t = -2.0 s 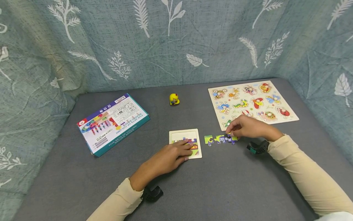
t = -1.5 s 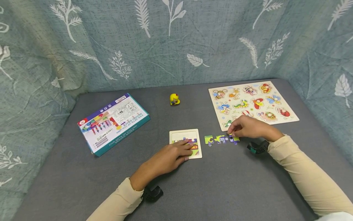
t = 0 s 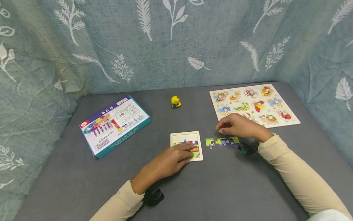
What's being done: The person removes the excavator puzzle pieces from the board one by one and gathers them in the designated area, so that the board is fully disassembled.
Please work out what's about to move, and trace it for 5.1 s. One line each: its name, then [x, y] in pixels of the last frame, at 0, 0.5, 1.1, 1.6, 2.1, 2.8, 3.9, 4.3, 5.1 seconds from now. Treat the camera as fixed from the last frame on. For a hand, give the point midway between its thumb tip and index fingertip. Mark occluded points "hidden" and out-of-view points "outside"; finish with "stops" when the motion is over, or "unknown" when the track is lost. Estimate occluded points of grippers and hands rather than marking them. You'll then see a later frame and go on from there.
left hand: [185, 157] [179, 153] [176, 159] stops
right hand: [210, 130] [200, 131] [191, 132] [184, 133] [178, 134] [172, 137] [168, 138] [167, 140] [167, 141]

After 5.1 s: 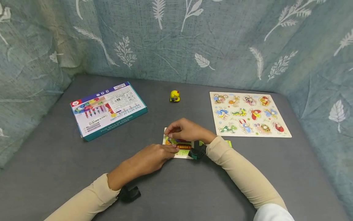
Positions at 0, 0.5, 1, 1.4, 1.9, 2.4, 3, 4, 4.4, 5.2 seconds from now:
green and orange jigsaw piece: [170, 140] [170, 140] [170, 140] [171, 137] [179, 137] [190, 138] [198, 141] [206, 151] [207, 153] [208, 153]
right hand: [161, 135] [161, 136] [161, 136] [163, 131] [170, 130] [180, 131] [188, 134] [195, 144] [196, 147] [198, 146]

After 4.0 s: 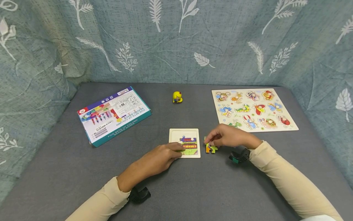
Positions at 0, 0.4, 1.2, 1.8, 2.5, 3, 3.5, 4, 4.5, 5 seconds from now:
left hand: [174, 155] [175, 155] [175, 154] [175, 154] [176, 155] [181, 157] [180, 158] stops
right hand: [200, 143] [201, 146] [203, 144] [202, 144] [198, 139] [188, 135] [180, 133] [176, 133] stops

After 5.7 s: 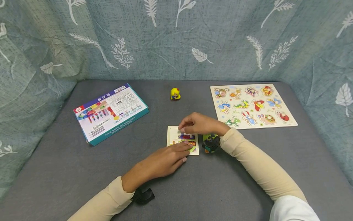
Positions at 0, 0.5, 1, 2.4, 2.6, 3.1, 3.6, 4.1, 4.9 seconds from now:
purple and red jigsaw center piece: [183, 138] [183, 138] [183, 138] [183, 138] [183, 138] [183, 138] [182, 137] [187, 134] [194, 134]
right hand: [174, 130] [174, 130] [174, 130] [173, 132] [173, 133] [173, 132] [172, 129] [178, 126] [185, 127]

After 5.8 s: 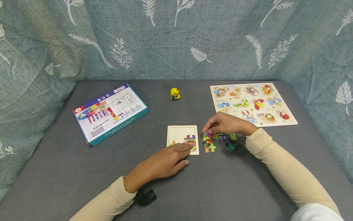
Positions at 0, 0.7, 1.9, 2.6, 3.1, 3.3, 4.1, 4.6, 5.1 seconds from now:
purple and red jigsaw center piece: [208, 139] [218, 144] [221, 150] stops
right hand: [198, 131] [207, 137] [210, 138] [203, 133] [196, 131] [192, 131] [182, 129] stops

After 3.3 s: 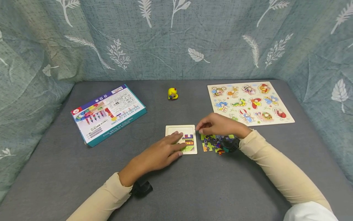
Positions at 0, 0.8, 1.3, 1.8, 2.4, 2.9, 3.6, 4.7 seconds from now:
right hand: [190, 131] [180, 129] stops

